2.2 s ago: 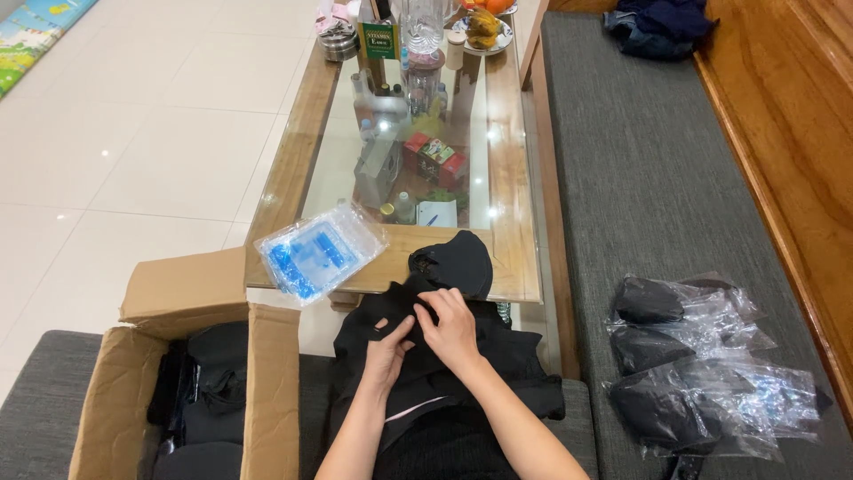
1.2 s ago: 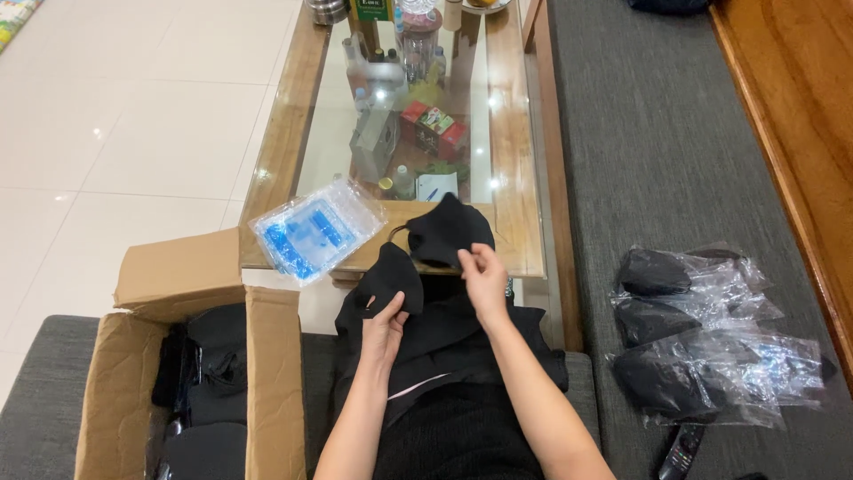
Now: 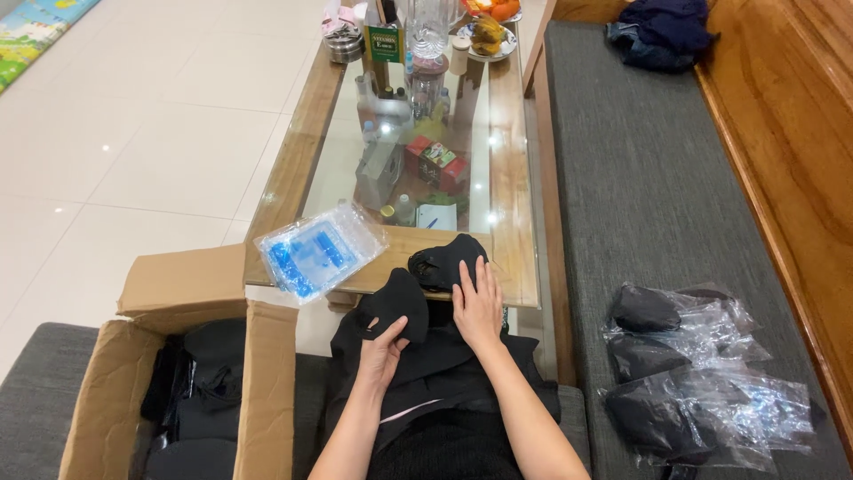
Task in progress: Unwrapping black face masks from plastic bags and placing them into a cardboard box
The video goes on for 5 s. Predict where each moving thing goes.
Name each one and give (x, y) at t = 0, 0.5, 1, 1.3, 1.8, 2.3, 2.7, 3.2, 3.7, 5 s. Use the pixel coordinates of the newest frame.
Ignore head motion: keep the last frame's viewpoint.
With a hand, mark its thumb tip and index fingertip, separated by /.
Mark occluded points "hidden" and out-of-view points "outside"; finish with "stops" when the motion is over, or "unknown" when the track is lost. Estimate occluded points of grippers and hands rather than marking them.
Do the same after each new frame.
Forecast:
black face mask: hidden hidden hidden hidden hidden (412, 289) (419, 285) (456, 264) stops
left hand: (406, 318)/(395, 313) (406, 319)/(398, 312) (420, 326)/(417, 316) (427, 332)/(419, 331) (425, 330)/(418, 328) (408, 320)/(396, 323) (411, 313)/(396, 319) (402, 311)/(390, 311) (406, 316)/(392, 316) (432, 327)/(406, 328)
right hand: (456, 286)/(461, 262) (448, 284)/(456, 256) (420, 303)/(422, 275) (421, 302)/(418, 289) (426, 300)/(426, 297) (417, 319)/(417, 309) (437, 294)/(443, 287) (474, 280)/(485, 270) (473, 283)/(482, 268) (423, 301)/(422, 295)

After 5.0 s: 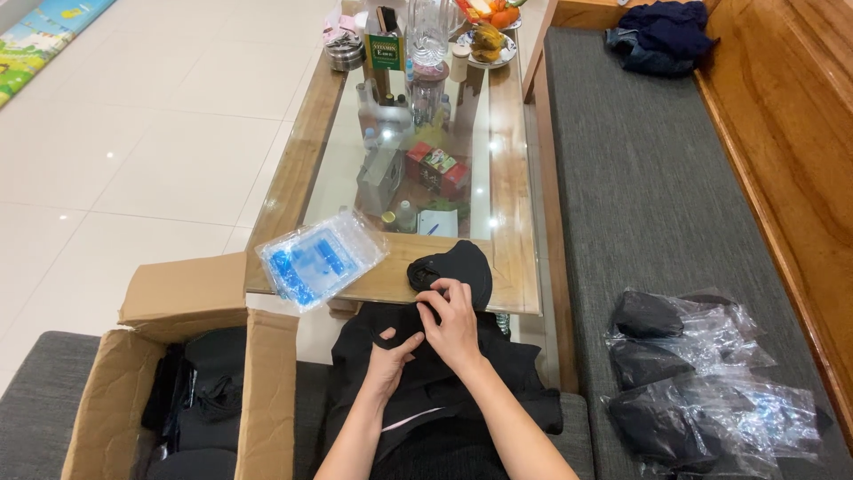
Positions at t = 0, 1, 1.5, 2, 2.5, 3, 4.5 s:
black face mask: hidden (405, 292) (454, 267) stops
left hand: (430, 332)/(404, 332) (408, 327)/(394, 317) (403, 322)/(390, 308) (409, 327)/(395, 314) (410, 325)/(395, 317) (411, 325)/(401, 325) (416, 331)/(402, 324)
right hand: (421, 305)/(419, 299) (417, 318)/(416, 312) (471, 285)/(474, 281) (475, 287)/(487, 269) (469, 287)/(478, 270) (426, 321)/(429, 294) (422, 321)/(424, 316)

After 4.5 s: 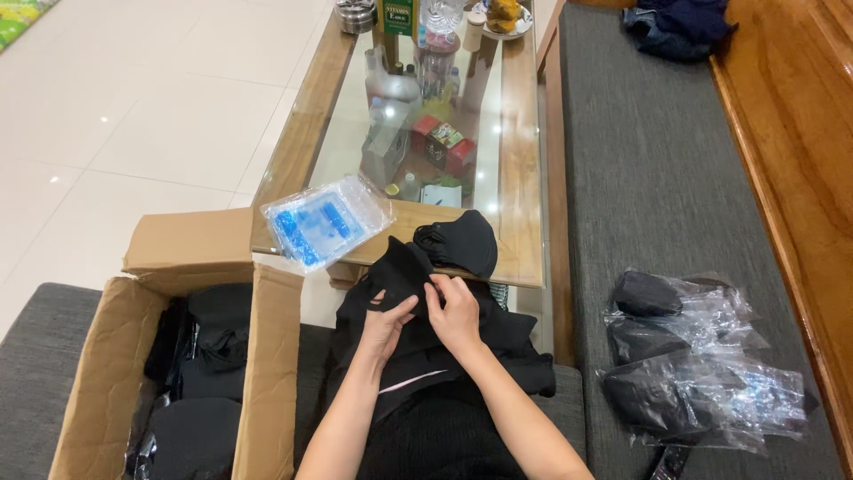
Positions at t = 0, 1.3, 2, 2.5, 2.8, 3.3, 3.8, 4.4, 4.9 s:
bunch of black face masks: (395, 276) (403, 282) (408, 279) (411, 284) (407, 290) (393, 278) stops
black face mask: (417, 263) (459, 241) (462, 240) (462, 240) (462, 240) (462, 240) (462, 240) hidden hidden
black face mask: hidden hidden hidden hidden hidden (412, 261) (417, 261) (465, 235) (462, 236)
left hand: (420, 296)/(407, 288) (416, 297)/(393, 290) (426, 291)/(408, 295) (430, 304)/(422, 297) (429, 301)/(420, 292) (414, 292)/(386, 295) (415, 292)/(399, 285) stops
right hand: (427, 285)/(429, 281) (480, 260)/(484, 247) (426, 290)/(435, 265) (427, 274)/(427, 252) (424, 276)/(422, 273) (417, 292)/(418, 286) (435, 277)/(432, 269) (481, 260)/(491, 250) (479, 262)/(485, 247)

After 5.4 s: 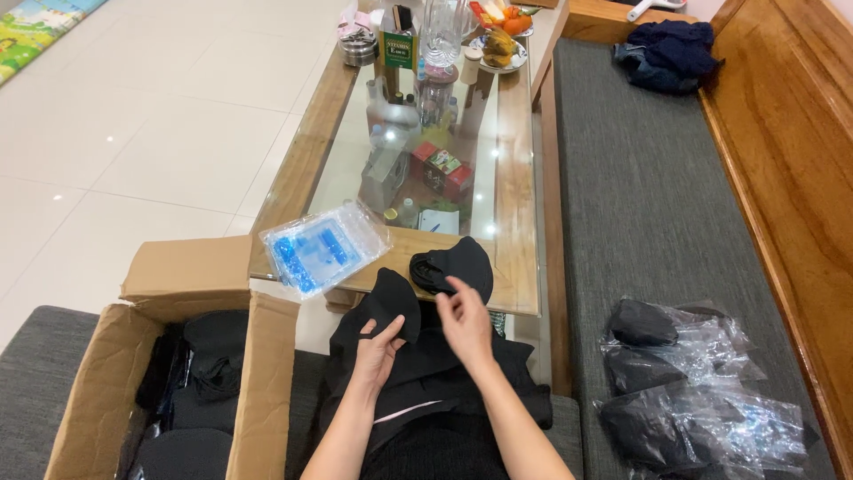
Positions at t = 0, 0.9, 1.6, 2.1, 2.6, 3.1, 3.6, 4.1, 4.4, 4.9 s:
black face mask: hidden hidden (406, 288) (442, 259) (456, 265) stops
left hand: (407, 315)/(388, 323) (425, 325)/(416, 317) (412, 318)/(393, 317) (398, 316)/(387, 310) (399, 320)/(389, 311) (402, 317)/(389, 316) (396, 316)/(390, 314) (396, 316)/(384, 319) (400, 315)/(392, 313) (400, 315)/(391, 314)
right hand: (440, 296)/(447, 280) (423, 304)/(422, 284) (416, 316)/(416, 310) (458, 285)/(458, 282) (476, 285)/(486, 275) (474, 284)/(476, 272) (473, 285)/(476, 272) (476, 284)/(477, 271) (473, 285)/(478, 271) (416, 312)/(416, 306)

